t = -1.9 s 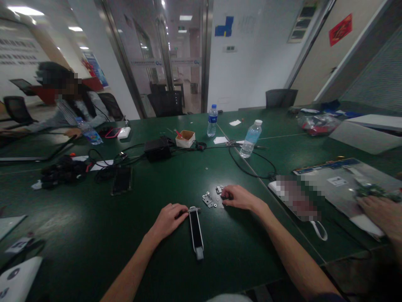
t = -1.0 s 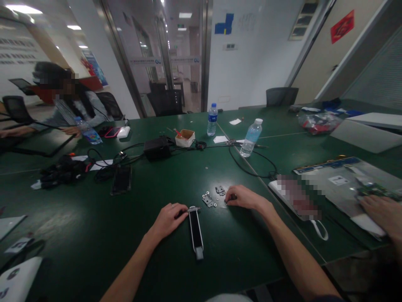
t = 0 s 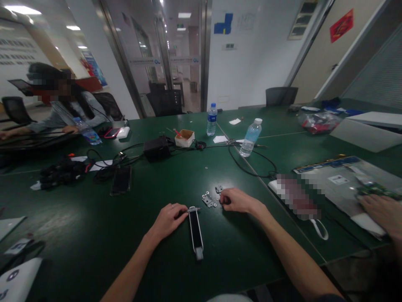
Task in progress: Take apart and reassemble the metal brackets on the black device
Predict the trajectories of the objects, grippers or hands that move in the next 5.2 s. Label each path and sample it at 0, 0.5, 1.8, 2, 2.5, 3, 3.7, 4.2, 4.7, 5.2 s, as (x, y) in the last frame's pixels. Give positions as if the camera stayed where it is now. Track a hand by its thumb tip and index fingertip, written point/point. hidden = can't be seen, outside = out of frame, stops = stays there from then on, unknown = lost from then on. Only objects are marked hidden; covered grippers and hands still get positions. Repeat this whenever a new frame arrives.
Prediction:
small metal fastener: (222, 205) (222, 206) (211, 208) (204, 210) (201, 209) hidden hidden hidden hidden hidden
right hand: (227, 207)/(223, 205) (226, 208)/(224, 206) (213, 210)/(212, 210) (207, 211)/(205, 211) (203, 211)/(200, 210) stops

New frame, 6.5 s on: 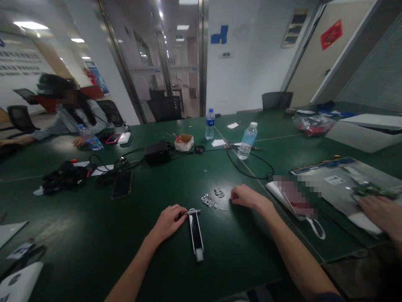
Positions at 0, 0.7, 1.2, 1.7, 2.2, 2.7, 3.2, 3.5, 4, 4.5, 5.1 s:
small metal washer: (231, 200) (200, 208) (188, 208) hidden hidden hidden hidden hidden hidden hidden hidden
right hand: (235, 202)/(232, 202) (202, 209)/(204, 207) (189, 208)/(195, 206) (199, 212)/(198, 211) (202, 212)/(199, 211) (203, 214)/(199, 213) (204, 214)/(200, 213) (209, 204)/(207, 203) (218, 194)/(215, 194) (215, 198)/(210, 196) (214, 197)/(213, 198)

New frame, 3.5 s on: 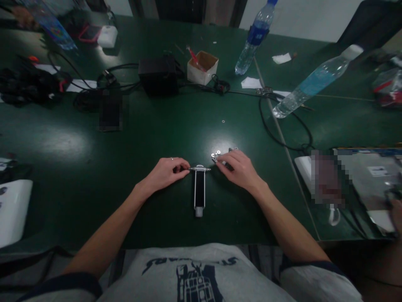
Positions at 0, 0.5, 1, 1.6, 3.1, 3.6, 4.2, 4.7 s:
left hand: (188, 171)/(189, 169) (189, 170)/(192, 168) (189, 171)/(192, 168) (189, 172)/(190, 169) (189, 169)/(192, 168) (192, 170)/(194, 169) (194, 170)/(195, 167) (195, 176)/(197, 171)
right hand: (218, 164)/(215, 162) (233, 155)/(227, 154) (226, 157)/(220, 154) (228, 158)/(226, 158) (211, 170)/(209, 171) (211, 170)/(209, 171) (211, 170)/(210, 172) (205, 178)/(201, 179)

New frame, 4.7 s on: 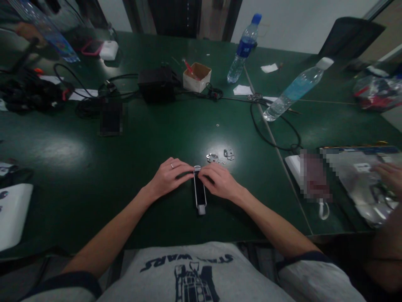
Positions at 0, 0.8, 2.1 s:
right hand: (201, 177)/(197, 178) (197, 179)/(195, 176) (206, 171)/(204, 170)

